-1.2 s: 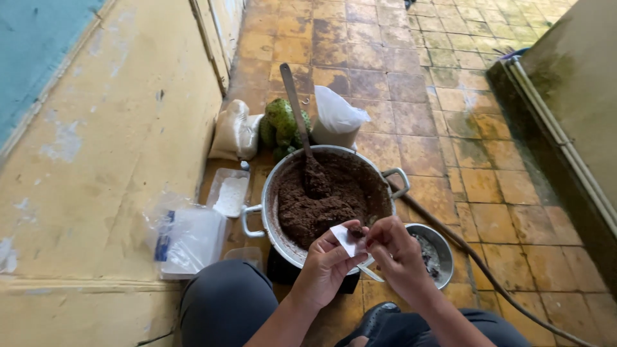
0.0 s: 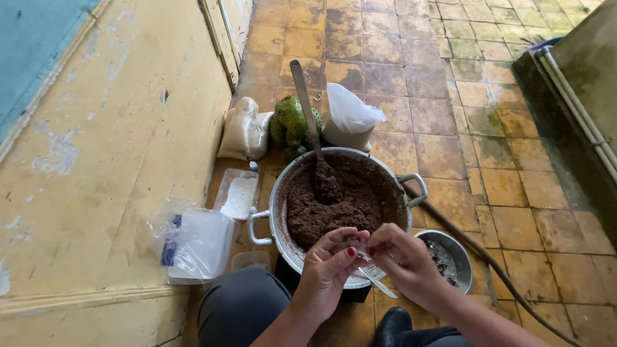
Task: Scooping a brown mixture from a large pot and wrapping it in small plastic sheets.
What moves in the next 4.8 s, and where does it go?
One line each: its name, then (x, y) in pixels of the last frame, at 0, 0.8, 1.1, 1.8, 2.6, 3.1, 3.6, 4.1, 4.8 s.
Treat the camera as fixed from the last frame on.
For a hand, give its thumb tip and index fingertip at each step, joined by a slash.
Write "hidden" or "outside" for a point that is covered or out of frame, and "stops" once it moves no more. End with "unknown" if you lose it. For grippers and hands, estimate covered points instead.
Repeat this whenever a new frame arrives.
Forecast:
small plastic sheet with a lump of brown mixture: (362, 253) (354, 246) (353, 247) (356, 254) (361, 266) (358, 252) (353, 252) (358, 265) (355, 264)
left hand: (353, 251)/(355, 232) (347, 251)/(350, 237) (347, 256)/(351, 239) (351, 263)/(357, 245) (362, 275)/(368, 254) (354, 261)/(357, 240) (334, 248)/(351, 233) (349, 259)/(352, 255) (347, 255)/(353, 249)
right hand: (371, 251)/(370, 252) (367, 253)/(361, 248) (370, 252)/(363, 252) (366, 253)/(359, 230) (367, 262)/(341, 241) (367, 250)/(364, 241) (360, 253)/(358, 252) (363, 253)/(363, 257) (360, 250)/(359, 252)

